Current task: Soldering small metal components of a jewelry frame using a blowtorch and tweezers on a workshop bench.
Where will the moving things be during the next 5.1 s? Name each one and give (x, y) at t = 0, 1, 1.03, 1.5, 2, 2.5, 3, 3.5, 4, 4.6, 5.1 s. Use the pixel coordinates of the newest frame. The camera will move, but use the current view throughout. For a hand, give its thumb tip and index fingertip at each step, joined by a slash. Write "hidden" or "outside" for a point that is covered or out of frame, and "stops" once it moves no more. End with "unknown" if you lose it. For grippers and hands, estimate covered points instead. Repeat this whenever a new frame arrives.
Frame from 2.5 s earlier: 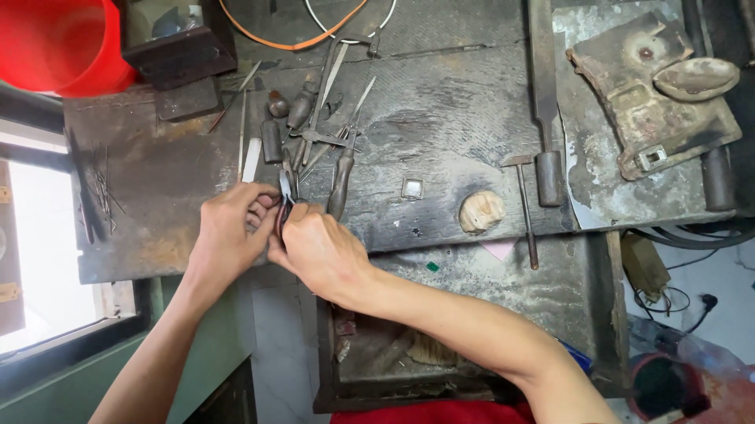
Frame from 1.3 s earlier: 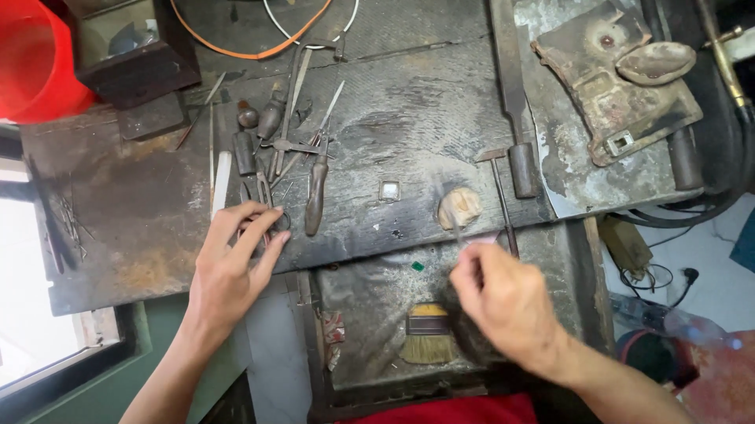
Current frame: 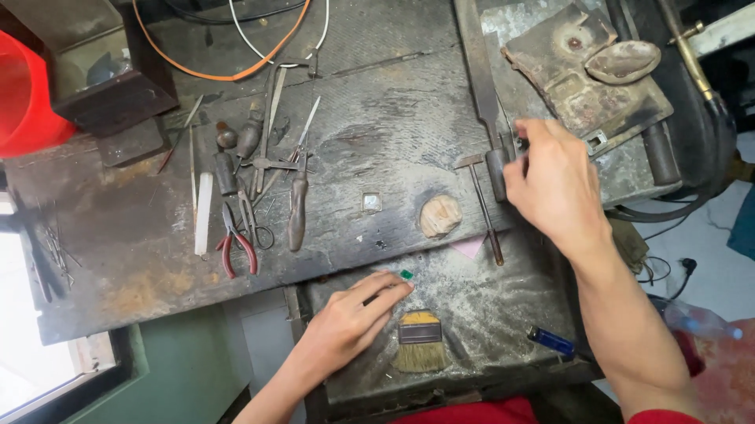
metal tweezers: (507, 127) (519, 145) (519, 145) (519, 145) (548, 148) (520, 166) stops
small metal hammer: (484, 206) (485, 197) (484, 191) (452, 128) (459, 136) stops
brass blowtorch: (682, 42) (682, 42) (682, 42) (682, 42) (682, 42) (688, 47) (692, 47) outside outside (657, 196) (650, 204)
blue lighter: (551, 342) (551, 342) (551, 342) (551, 342) (551, 342) (551, 342) (551, 342) (551, 342) (560, 342) (571, 343) hidden
left hand: (390, 306)/(407, 287) (408, 310)/(421, 294) (408, 311)/(421, 295) (412, 300)/(421, 287) (464, 299)/(469, 278) (492, 292)/(512, 279) (483, 308)/(500, 296) (485, 311)/(501, 298) (687, 331)/(666, 252) (660, 259)/(655, 271) (656, 261)/(654, 272)
right hand: (522, 158)/(519, 122) (489, 236)/(495, 227) (488, 231)/(495, 222) (464, 171)/(471, 173) (534, 189)/(541, 174) (710, 100)/(733, 73) (707, 59)/(723, 78) outside (686, 253)/(699, 245) (573, 327)/(584, 332) (517, 348)/(531, 316)

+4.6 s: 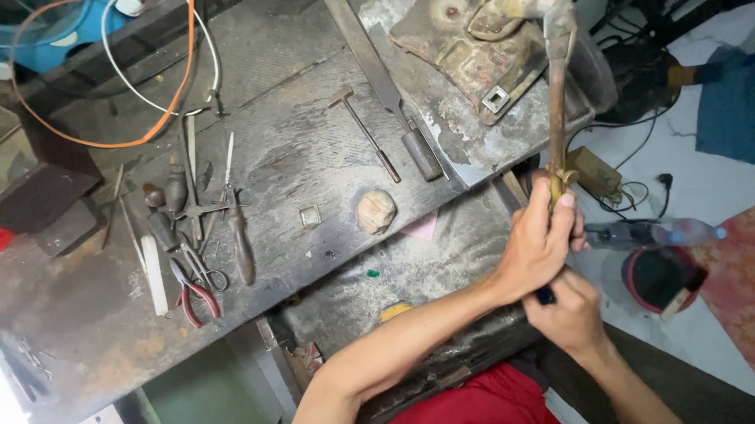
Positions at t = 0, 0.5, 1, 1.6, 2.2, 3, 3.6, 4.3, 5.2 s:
brass blowtorch: (557, 139) (553, 148) (565, 150) (585, 153) (584, 158) (587, 147) (596, 149) (587, 171) (576, 171)
blue lighter: (545, 294) hidden hidden hidden hidden (560, 321) (633, 111) hidden (510, 216)
left hand: (568, 199)/(570, 210) (565, 201)/(570, 212) (571, 206)/(567, 221) (583, 216)/(578, 228) (584, 217)/(580, 228) (582, 214)/(579, 216) (588, 230)/(590, 190) (590, 237)/(593, 210) (586, 239)/(583, 214)
right hand: (532, 281)/(542, 283) (495, 315)/(501, 280) (499, 317)/(509, 278) (504, 322)/(509, 288) (503, 322)/(504, 283) (542, 330)/(548, 335) (625, 111)/(615, 111) (530, 60)/(535, 53) (500, 229)/(491, 213)

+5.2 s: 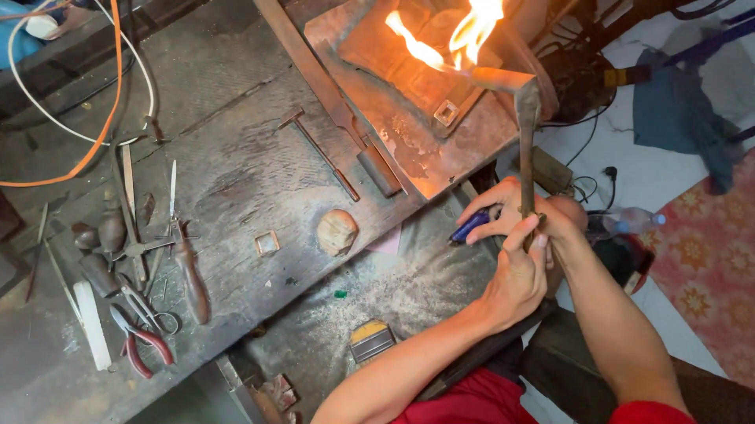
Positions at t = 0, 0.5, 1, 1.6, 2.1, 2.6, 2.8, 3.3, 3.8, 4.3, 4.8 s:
brass blowtorch: (526, 179) (533, 174) (551, 186) (527, 199) (520, 200) (521, 197) (519, 194) (526, 194) stops
blue lighter: (470, 227) (421, 226) stops
left hand: (541, 245)/(536, 221) (555, 240)/(522, 201) (545, 298)/(544, 229) (418, 292)/(423, 272) (402, 306)/(420, 279) (399, 304)/(413, 279) (405, 306)/(414, 280) (376, 308)/(413, 284) (374, 305)/(415, 284) (366, 311)/(416, 291) (382, 308)/(403, 291)
right hand: (461, 242)/(450, 226) (560, 211)/(581, 195) (546, 229)/(541, 216) (550, 234)/(553, 223) (542, 233)/(544, 224) (542, 232)/(544, 223) (542, 231)/(543, 223) (548, 228)/(550, 221) stops

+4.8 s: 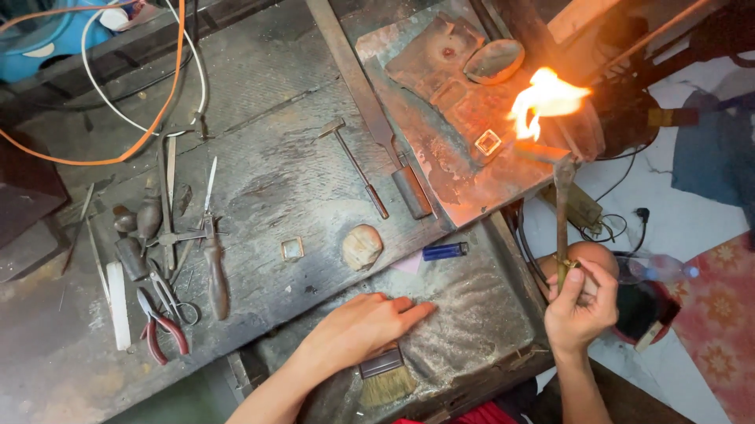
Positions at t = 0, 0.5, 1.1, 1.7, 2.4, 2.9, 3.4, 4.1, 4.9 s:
brass blowtorch: (562, 231) (560, 231) (561, 232) (548, 234) (551, 233) (581, 229) (552, 234) (573, 228) (551, 231)
left hand: (396, 330)/(420, 316) (390, 318)/(425, 297) stops
right hand: (579, 269)/(582, 262) (577, 270)/(580, 263) (578, 270)/(582, 262) (567, 271)/(569, 262) (571, 271)/(573, 263) (591, 271)/(603, 263) (568, 273)/(574, 263) (585, 269)/(590, 264) (569, 269)/(571, 259)

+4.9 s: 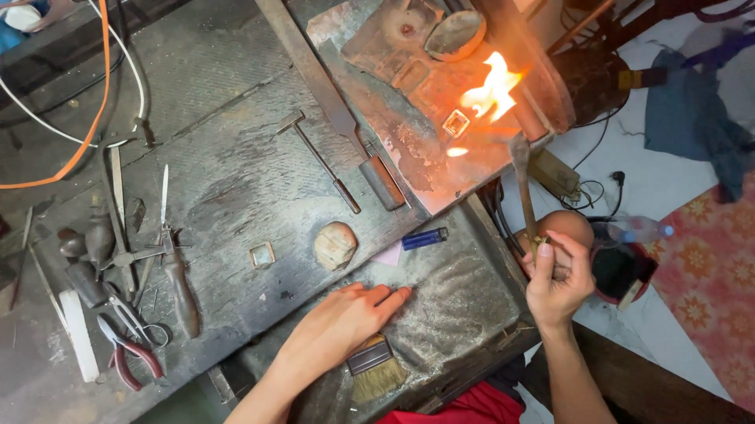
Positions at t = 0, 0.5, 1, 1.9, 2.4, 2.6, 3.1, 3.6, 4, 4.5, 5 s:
brass blowtorch: (527, 208) (524, 211) (527, 209) (526, 209) (526, 208) (526, 207) (530, 206) (549, 206) (557, 206) (569, 204) (562, 205)
right hand: (547, 245)/(549, 235) (544, 246)/(548, 235) (546, 243)/(552, 234) (544, 243)/(548, 234) (546, 243)/(548, 235) (545, 243)/(549, 234) (550, 244)/(552, 237) (567, 246)/(566, 239) (574, 247)/(577, 239) (580, 246)/(583, 237) (573, 246)/(576, 237)

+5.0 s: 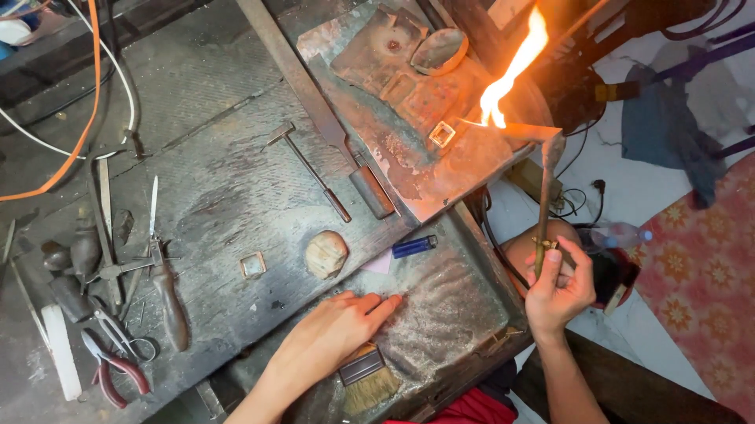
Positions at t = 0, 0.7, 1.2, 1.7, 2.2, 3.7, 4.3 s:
brass blowtorch: (544, 211) (534, 210) (529, 212) (525, 215) (525, 216) (534, 224) (541, 228)
right hand: (556, 250)/(558, 242) (548, 251)/(550, 240) (545, 252)/(547, 240) (544, 252)/(544, 244) (543, 254)/(545, 244) (552, 262)/(556, 249) (556, 268)/(558, 255)

